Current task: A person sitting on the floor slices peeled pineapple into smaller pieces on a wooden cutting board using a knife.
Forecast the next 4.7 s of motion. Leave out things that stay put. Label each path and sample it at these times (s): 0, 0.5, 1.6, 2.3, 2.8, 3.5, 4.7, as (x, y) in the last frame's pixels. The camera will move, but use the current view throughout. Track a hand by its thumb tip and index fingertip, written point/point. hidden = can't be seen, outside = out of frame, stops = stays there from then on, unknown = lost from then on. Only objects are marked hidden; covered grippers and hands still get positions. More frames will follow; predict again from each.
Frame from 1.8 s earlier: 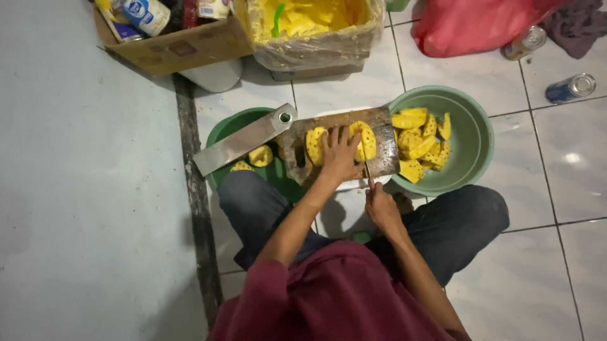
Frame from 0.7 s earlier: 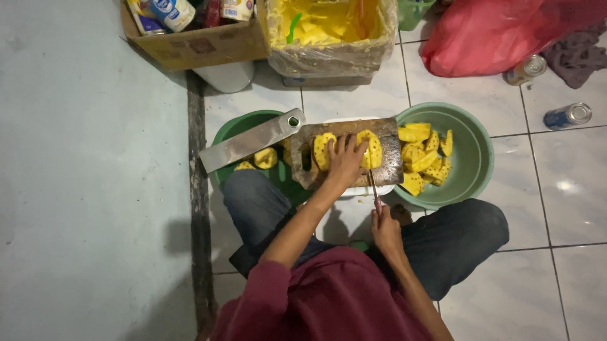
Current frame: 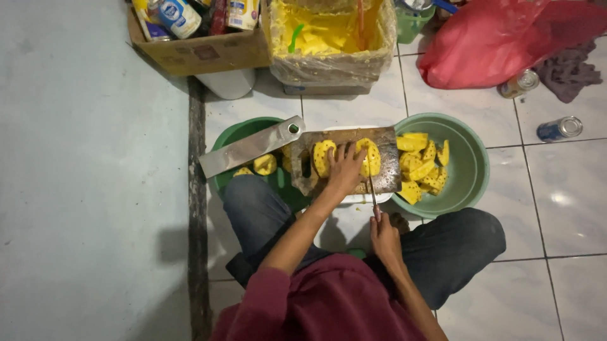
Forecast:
knife with pink handle: (373, 193) (371, 180) stops
right hand: (373, 219)/(376, 222) (368, 191)/(373, 196) (370, 198)/(375, 201) (368, 197)/(370, 199) (369, 201)/(373, 200) (368, 200)/(373, 199) (367, 202)/(372, 194)

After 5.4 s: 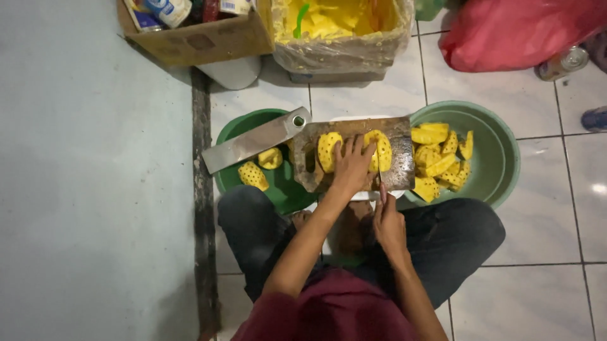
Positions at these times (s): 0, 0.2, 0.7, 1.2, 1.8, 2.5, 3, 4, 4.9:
right hand: (379, 200)/(379, 194) (376, 189)/(380, 184) (379, 197)/(383, 197) (377, 212)/(380, 208) (379, 217)/(384, 215) (379, 222)/(385, 217) (375, 210)/(380, 205) (377, 223)/(382, 217) (380, 212)/(386, 203)

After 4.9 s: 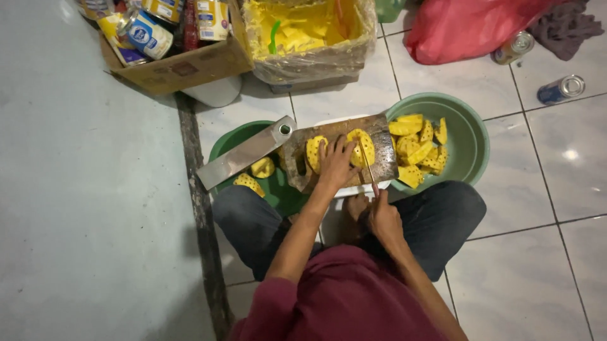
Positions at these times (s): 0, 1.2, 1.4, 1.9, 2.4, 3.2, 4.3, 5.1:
knife with pink handle: (370, 173) (368, 186) (375, 193) (366, 172) (366, 175) (366, 169) (375, 187) (366, 168)
left hand: (359, 169)/(353, 145) (357, 169)/(351, 144) (357, 168)/(352, 144) (357, 171)/(352, 146) (355, 167)/(345, 132) (352, 170)/(355, 151) stops
right hand: (372, 202)/(377, 193) (374, 223)/(375, 214) (379, 227)/(382, 219) (371, 206)/(374, 184) (372, 212)/(377, 185) (373, 206)/(372, 180) (383, 239)/(383, 206) (371, 198)/(368, 172)

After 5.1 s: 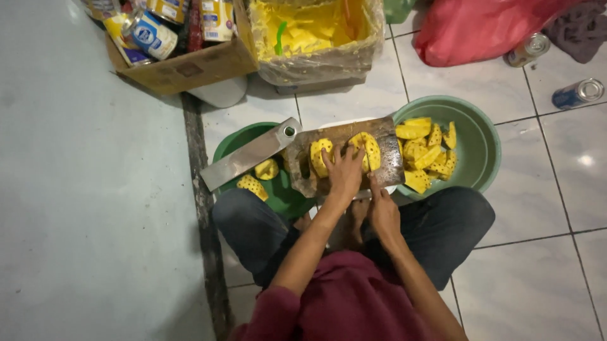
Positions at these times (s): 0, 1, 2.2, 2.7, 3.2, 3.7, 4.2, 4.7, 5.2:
knife with pink handle: (370, 172) (370, 171) (366, 157) (366, 175) (370, 174) (371, 175) (370, 164) (369, 169) (368, 176)
right hand: (374, 203)/(371, 176) (379, 213)/(377, 185) (371, 190)/(369, 164) (372, 215)/(371, 188) (375, 213)/(375, 188) (378, 211)/(377, 187) (377, 201)/(375, 177) (375, 205)/(374, 181) (374, 213)/(373, 187)

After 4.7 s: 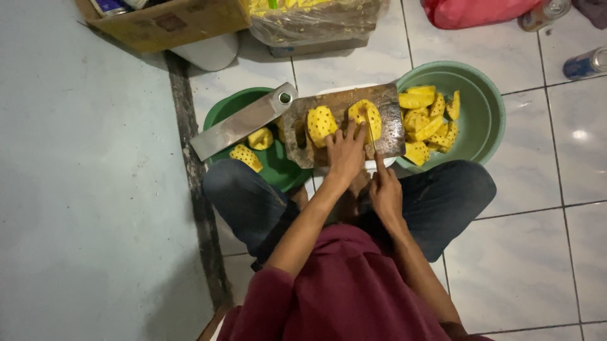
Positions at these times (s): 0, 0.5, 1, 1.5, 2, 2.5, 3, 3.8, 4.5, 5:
knife with pink handle: (373, 140) (370, 147) (370, 143) (379, 160) (375, 142) (372, 142) (369, 124) (393, 185) (384, 161) (380, 156)
left hand: (360, 149)/(364, 124) (360, 149)/(363, 123) (360, 151)/(363, 123) (360, 149)/(362, 123) (358, 148)/(364, 121) (358, 152)/(363, 123) (359, 151)/(365, 125) (363, 142)/(361, 119) (370, 115)/(353, 97) (369, 121)/(351, 95)
right hand: (376, 178)/(377, 152) (374, 186)/(375, 159) (372, 175)/(372, 148) (388, 208)/(389, 180) (382, 181)/(381, 156) (379, 182)/(377, 156) (373, 165)/(374, 131) (401, 223)/(404, 192) (392, 199)/(395, 177) (394, 197)/(391, 174)

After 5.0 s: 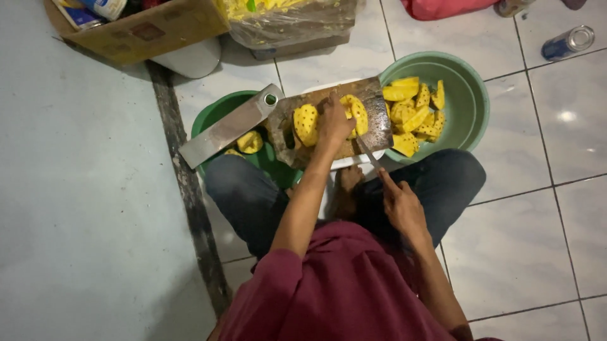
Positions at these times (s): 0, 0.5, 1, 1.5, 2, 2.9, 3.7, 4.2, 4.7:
knife with pink handle: (369, 154) (369, 155) (373, 160) (360, 141) (355, 128) (377, 141) (363, 142) stops
left hand: (356, 121)/(335, 97) (357, 119)/(334, 95) (356, 120)/(331, 89) (348, 132)/(347, 116) (347, 136)/(349, 120) (359, 129)/(349, 110) (358, 125)/(334, 103) (338, 140)/(338, 118) (346, 136)/(350, 118)
right hand: (386, 195)/(380, 172) (385, 197)/(377, 171) (390, 206)/(384, 178) (369, 178)/(369, 153) (352, 168)/(358, 136) (381, 182)/(383, 157) (372, 182)/(370, 156) (371, 181)/(369, 151) (364, 182)/(362, 149)

